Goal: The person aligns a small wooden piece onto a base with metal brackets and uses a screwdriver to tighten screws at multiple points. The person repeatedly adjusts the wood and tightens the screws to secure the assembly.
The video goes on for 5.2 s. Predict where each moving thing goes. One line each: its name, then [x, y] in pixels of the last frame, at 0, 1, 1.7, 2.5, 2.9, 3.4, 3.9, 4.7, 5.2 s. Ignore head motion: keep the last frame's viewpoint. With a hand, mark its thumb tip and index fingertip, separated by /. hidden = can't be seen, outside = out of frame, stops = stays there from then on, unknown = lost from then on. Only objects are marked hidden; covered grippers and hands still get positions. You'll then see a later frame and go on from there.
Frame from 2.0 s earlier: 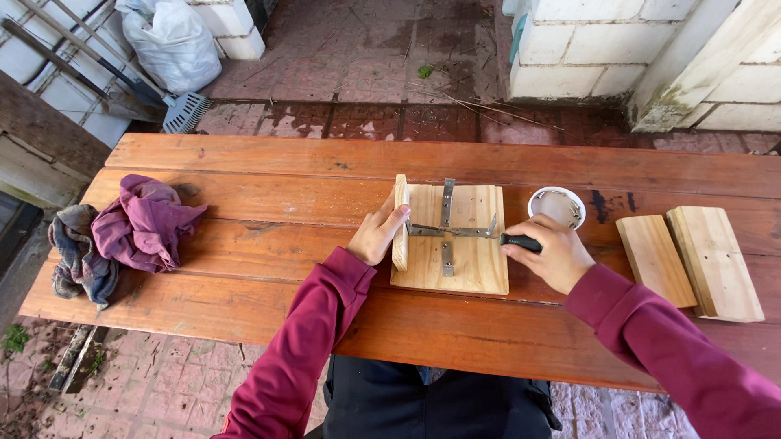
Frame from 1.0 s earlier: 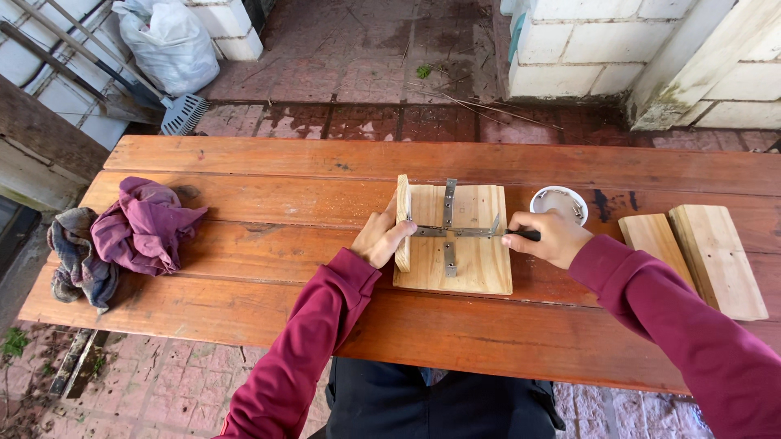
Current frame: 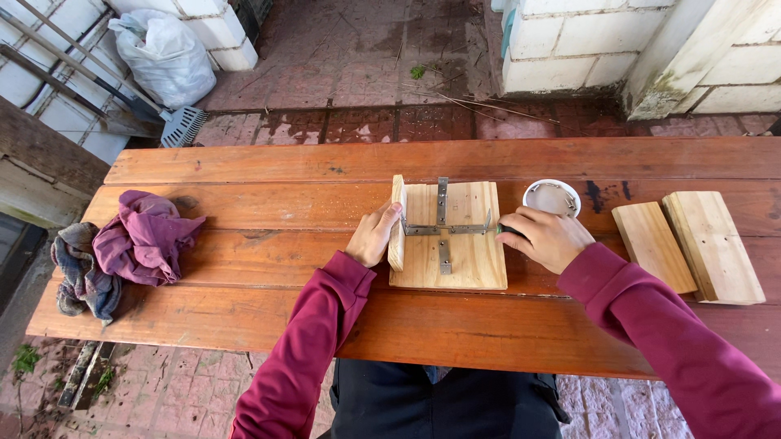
left hand: [397, 204]/[406, 202] [404, 243]/[402, 214] [408, 242]/[405, 211] [410, 232]/[407, 225] [409, 229]/[407, 217] [402, 244]/[394, 217] [403, 252]/[395, 224] [408, 247]/[399, 218] [407, 231]/[405, 222]
right hand: [500, 234]/[501, 223] [497, 235]/[510, 228] [497, 241]/[509, 236] [495, 237]/[497, 225] [494, 244]/[488, 231] [499, 241]/[480, 232] [497, 245]/[478, 239] [497, 242]/[484, 235] [504, 246]/[488, 235]

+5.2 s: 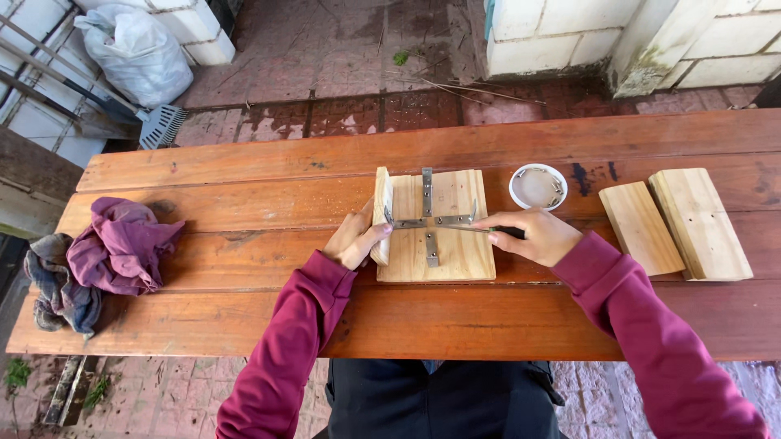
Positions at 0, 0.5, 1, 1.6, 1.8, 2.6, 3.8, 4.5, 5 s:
screwdriver with black and green handle: [482, 229] [549, 233] [534, 248] [506, 237] stops
left hand: [392, 225]/[390, 215] [377, 208]/[382, 182] [378, 211]/[381, 180] [375, 213]/[379, 184] [370, 209]/[377, 188] [380, 250]/[371, 205] [340, 221]/[348, 207] [391, 288]/[367, 265] [391, 280]/[376, 268]
right hand: [491, 234]/[475, 224] [538, 252]/[531, 236] [528, 261]/[539, 241] [501, 237]/[508, 231] [520, 215]/[519, 215] [514, 200]/[514, 205] [547, 200]/[541, 200] [490, 182]/[478, 169] [485, 184]/[469, 172]

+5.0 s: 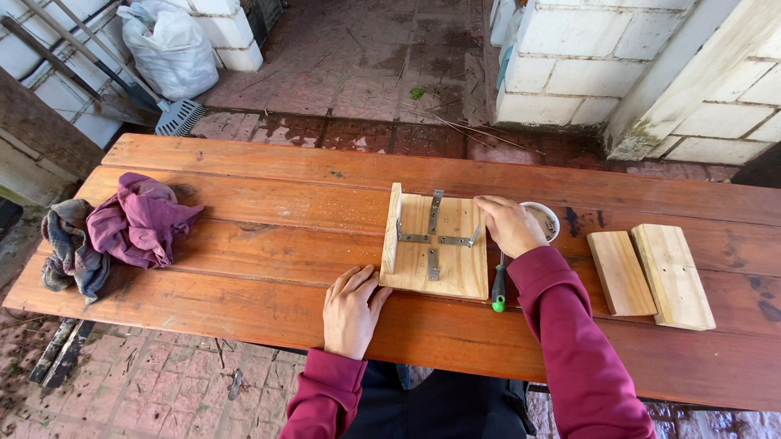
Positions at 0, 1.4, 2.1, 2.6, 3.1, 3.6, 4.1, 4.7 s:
screwdriver with black and green handle: [502, 265] [534, 242] [460, 216] [458, 220] [458, 222] [499, 207] [475, 244] [472, 244]
left hand: [391, 289]/[379, 276] [395, 240]/[384, 201] [403, 263]/[383, 203] stops
right hand: [487, 213]/[474, 201] [527, 255]/[520, 249] [433, 216]/[441, 210] [431, 220]/[440, 218] [435, 219]/[442, 216] [488, 219]/[483, 203] [487, 256]/[489, 240] [485, 250]/[486, 239]

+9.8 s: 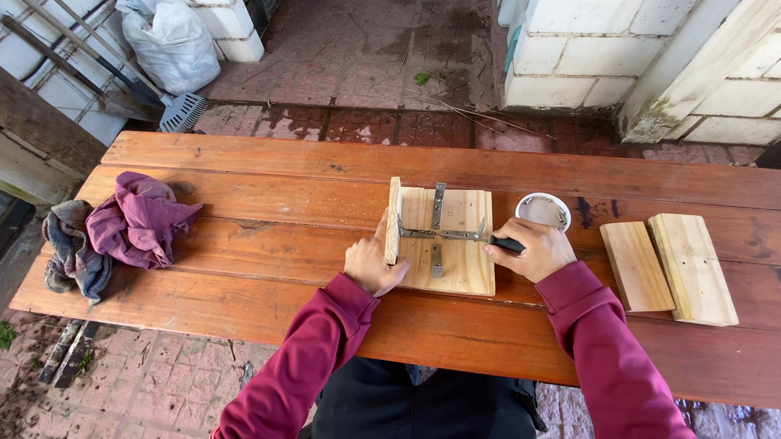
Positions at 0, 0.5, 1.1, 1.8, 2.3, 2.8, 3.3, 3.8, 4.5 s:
screwdriver with black and green handle: [477, 238] [478, 237] [476, 241] [471, 239] [471, 244] [523, 233] [530, 285] [508, 279] [498, 296]
left hand: [403, 263]/[386, 210] [404, 264]/[385, 210] [400, 264]/[387, 214] [399, 262]/[386, 212] [401, 262]/[384, 211] [381, 267]/[341, 216] [385, 285]/[373, 294] stops
right hand: [490, 247]/[499, 240] [489, 245]/[499, 240] [486, 247]/[497, 243] [485, 247]/[496, 243] [487, 248]/[497, 240] [534, 244]/[543, 230] [527, 299]/[535, 284] [507, 270]/[522, 266] [515, 252]/[518, 253]

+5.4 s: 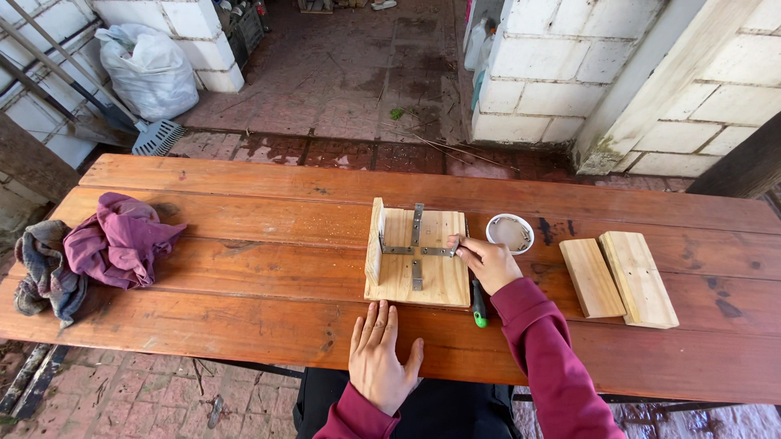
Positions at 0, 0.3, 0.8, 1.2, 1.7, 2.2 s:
small wooden side piece: [376, 241] [374, 241] [375, 233] [379, 222] [409, 214] [422, 212]
left hand: [420, 340]/[392, 306] [423, 338]/[391, 305] [429, 341]/[380, 296] [417, 326]/[365, 275] [382, 322]/[363, 253] [387, 309]/[368, 246]
right hand: [459, 252]/[449, 240] [458, 251]/[449, 239] [453, 263]/[446, 260] [447, 269]/[439, 266] [422, 283]/[420, 277] [448, 290]/[458, 271]

